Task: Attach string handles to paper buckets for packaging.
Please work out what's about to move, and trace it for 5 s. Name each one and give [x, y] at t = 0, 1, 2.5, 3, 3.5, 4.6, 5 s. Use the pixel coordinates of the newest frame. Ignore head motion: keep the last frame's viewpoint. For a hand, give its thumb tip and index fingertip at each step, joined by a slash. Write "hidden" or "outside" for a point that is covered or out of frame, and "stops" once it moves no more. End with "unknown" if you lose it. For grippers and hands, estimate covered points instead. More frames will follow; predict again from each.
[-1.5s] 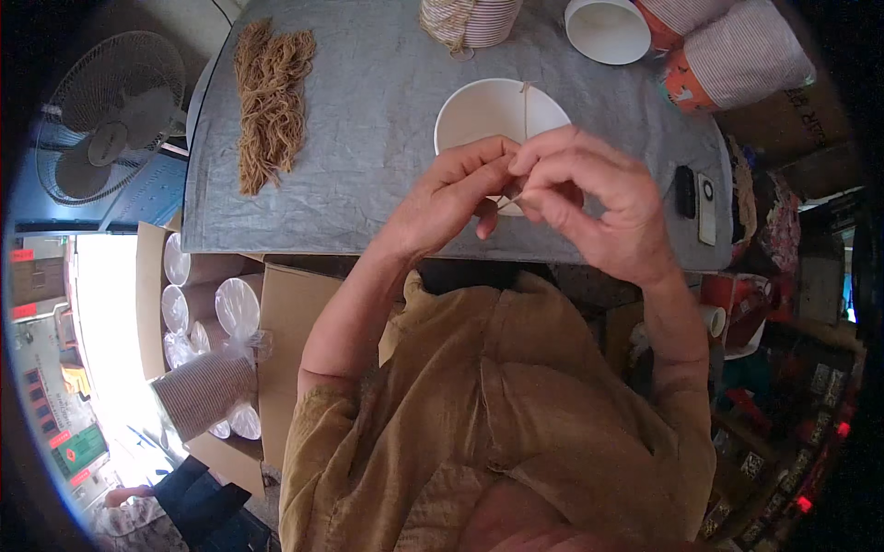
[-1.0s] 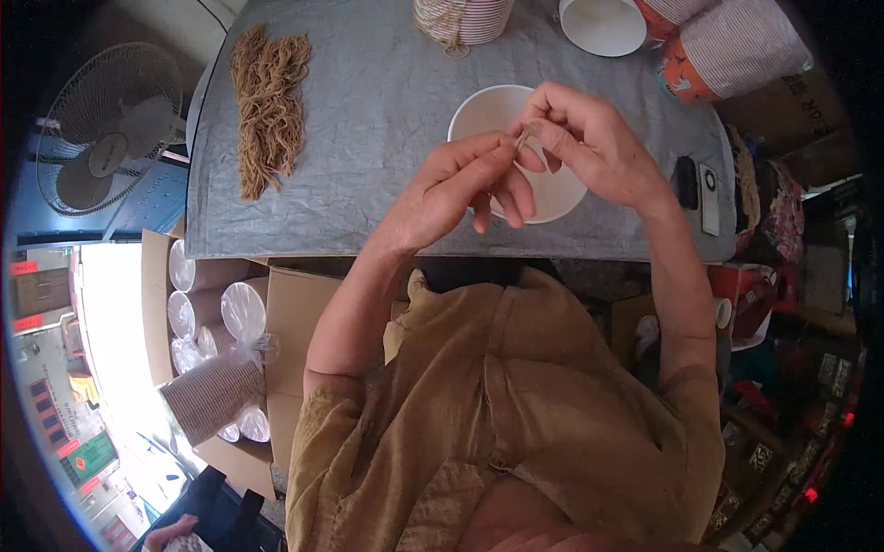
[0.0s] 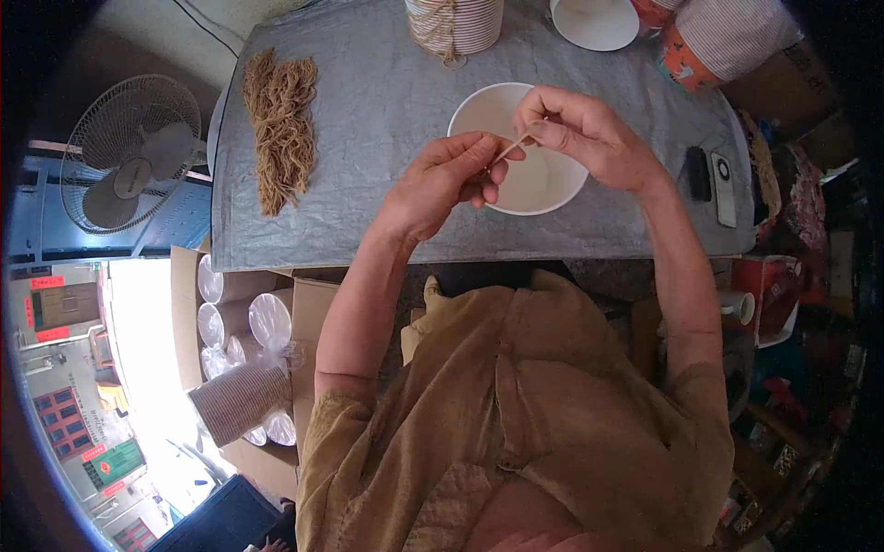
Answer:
piece of jute string: [512, 145] [515, 135] [506, 152] [512, 154] [511, 152] [519, 166] [520, 174]
left hand: [490, 137]/[516, 158] [503, 153]/[508, 155] [495, 148]/[498, 140] [502, 160]/[504, 153] [504, 160]/[504, 154] [510, 170]/[510, 164] [513, 179]/[510, 174]
right hand: [536, 129]/[536, 135] [527, 117]/[524, 125] [532, 166]/[530, 149] [523, 168]/[526, 157] [521, 157]/[522, 155] [531, 162]/[520, 160] [531, 177]/[528, 176]

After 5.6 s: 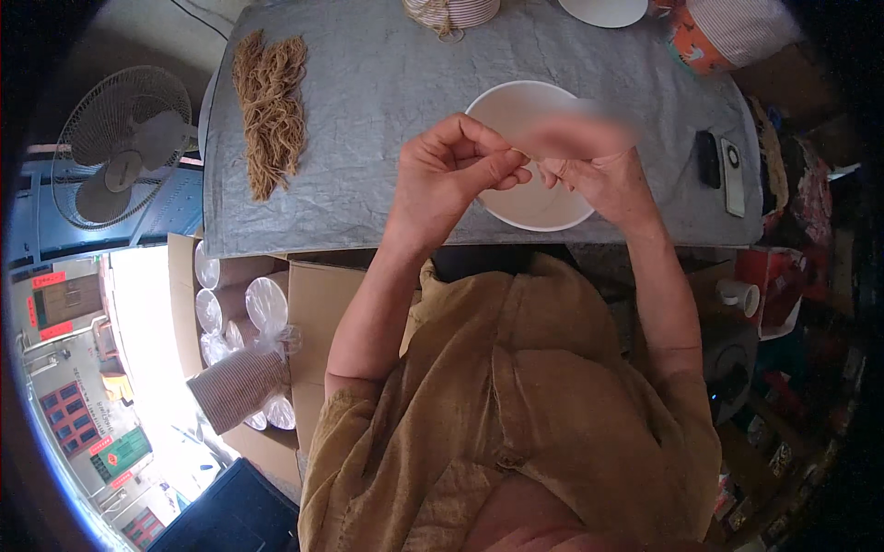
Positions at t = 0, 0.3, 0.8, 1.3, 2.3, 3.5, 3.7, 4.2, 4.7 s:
orange printed paper bucket: [533, 155] [533, 155] [533, 155] [533, 155] [501, 96] hidden hidden hidden outside
piece of jute string: [522, 153] [525, 148] [529, 139] [534, 130] [445, 6] outside hidden outside outside
left hand: [510, 155]/[504, 150] [506, 152]/[508, 143] [510, 140]/[518, 124] [509, 149]/[506, 150] [440, 136]/[445, 125] unknown
right hand: [535, 150]/[524, 146] [532, 142]/[530, 147] [542, 125]/[534, 124] [550, 122]/[547, 123] outside unknown

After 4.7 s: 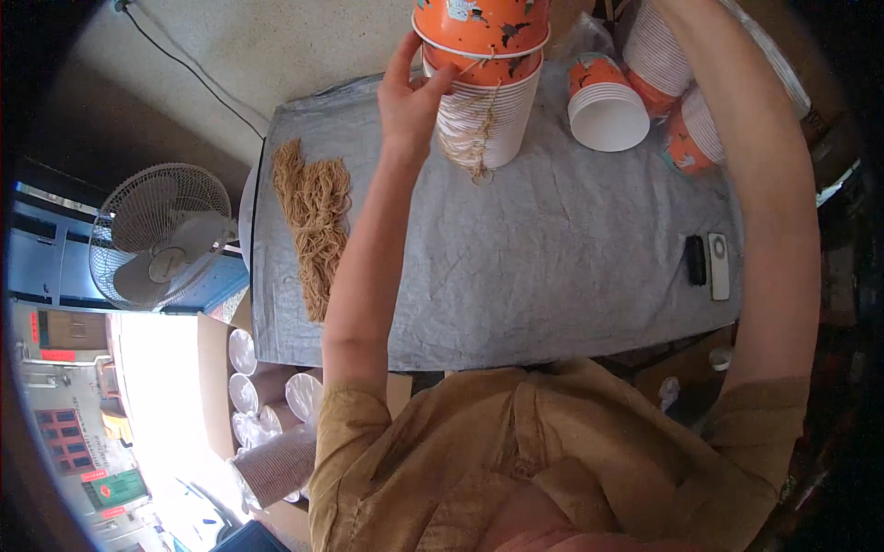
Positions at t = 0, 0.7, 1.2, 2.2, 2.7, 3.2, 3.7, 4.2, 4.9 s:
orange printed paper bucket: [482, 21] [480, 34] [486, 38] [484, 39] [473, 40] stops
orange printed paper bucket: [609, 120] [609, 120] [609, 120] [609, 120] [609, 120] [609, 120] [609, 120] [606, 138] [586, 228]
piece of jute string: [477, 63] [486, 80] [486, 85] [489, 95] [468, 102] [475, 98] [475, 98] [475, 98] hidden
left hand: [450, 63]/[419, 33] [481, 90]/[467, 82] [462, 83]/[451, 75] [470, 101]/[424, 71] [443, 104]/[418, 88] [451, 182]/[450, 182] [550, 167]/[548, 165] [576, 152]/[569, 134] [547, 194]/[544, 189]
right hand: outside outside outside outside outside [630, 71]/[633, 62] [637, 114]/[645, 111] [641, 136]/[651, 132] [634, 214]/[641, 212]

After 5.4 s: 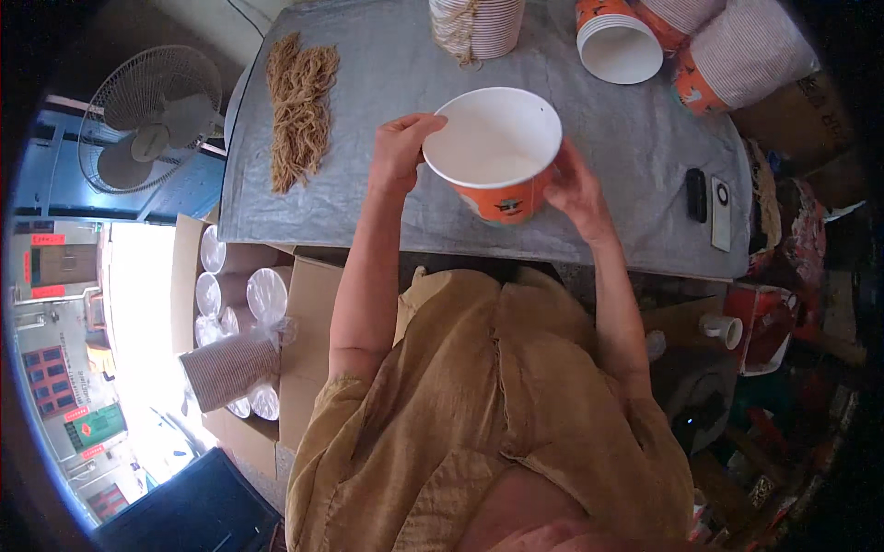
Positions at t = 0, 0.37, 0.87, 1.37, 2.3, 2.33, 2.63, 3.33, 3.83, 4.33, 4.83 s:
orange printed paper bucket: [497, 155] [475, 172] [471, 172] [496, 130] stops
piece of jute string: hidden hidden hidden hidden [424, 177] [452, 195] [464, 208] [517, 238] [533, 235] [542, 213] [509, 228]
left hand: [441, 117]/[445, 121] [394, 121]/[441, 120] [416, 199]/[396, 170] [385, 136]/[381, 130] [450, 217]/[450, 212] [471, 235]/[472, 230] [510, 248]/[509, 242] [462, 244]/[459, 244] [526, 256]/[530, 214] [499, 217]/[506, 212] [497, 226]/[495, 223]
right hand: [549, 182]/[557, 136] [496, 231]/[550, 158] [528, 209]/[541, 175] [513, 223]/[510, 210] [519, 216]/[511, 202] [521, 216]/[512, 200] [527, 236]/[525, 249] [569, 241]/[567, 236] [558, 241]/[557, 234] [584, 221]/[584, 214] [562, 221]/[565, 201]

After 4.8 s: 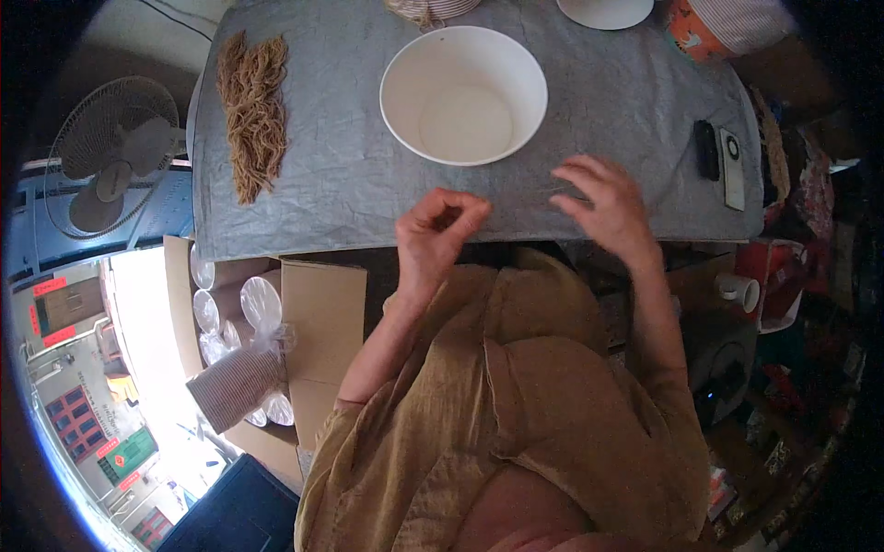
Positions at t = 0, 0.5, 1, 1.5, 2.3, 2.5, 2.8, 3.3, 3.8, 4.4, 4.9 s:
orange printed paper bucket: [464, 97] [464, 97] [464, 97] [464, 97] [496, 146] [497, 146] [498, 145] [495, 143] [460, 120] [484, 126] [467, 117]
piece of jute string: [497, 211] [513, 222] [514, 222] [522, 180] [507, 216] [505, 216] [505, 217] [502, 209] [500, 159] [515, 117] [521, 127]
left hand: [483, 210]/[481, 206] [498, 229]/[500, 221] [497, 227]/[495, 225] [483, 194]/[489, 184] [477, 235]/[494, 217] [478, 234]/[493, 214] [479, 234]/[493, 216] [475, 233]/[497, 217] [466, 180]/[474, 169] [489, 153]/[495, 151] [488, 153]/[491, 140]
right hand: [558, 195]/[560, 172] [524, 225]/[522, 217] [527, 221]/[526, 221] [553, 165]/[558, 167] [518, 201]/[531, 201] [518, 202]/[529, 201] [518, 204]/[526, 204] [513, 200]/[521, 199] [533, 142]/[529, 108] [511, 153]/[520, 136] [518, 151]/[528, 147]

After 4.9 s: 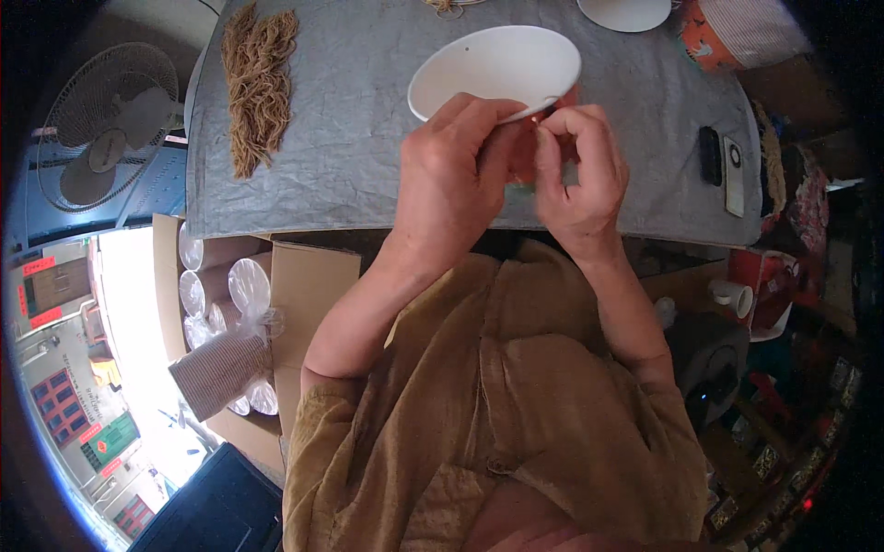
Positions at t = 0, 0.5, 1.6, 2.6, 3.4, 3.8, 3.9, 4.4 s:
orange printed paper bucket: [497, 90] [451, 68] stops
piece of jute string: [547, 108] [538, 166] [535, 155] [578, 111] [548, 128] [550, 123] [546, 122] [537, 127]
left hand: [512, 130]/[517, 117] [510, 164]/[515, 141] [520, 122]/[513, 121] [552, 113]/[563, 121] [529, 134]/[528, 132] [525, 136]/[520, 133] [526, 136]/[521, 129] [526, 131]/[523, 114]
right hand: [541, 132]/[553, 128] [558, 170]/[547, 176] [544, 181]/[547, 175] [609, 101]/[597, 109] [563, 105]/[551, 110] [576, 102]/[565, 106] [567, 104]/[558, 107] [549, 116]/[544, 121]

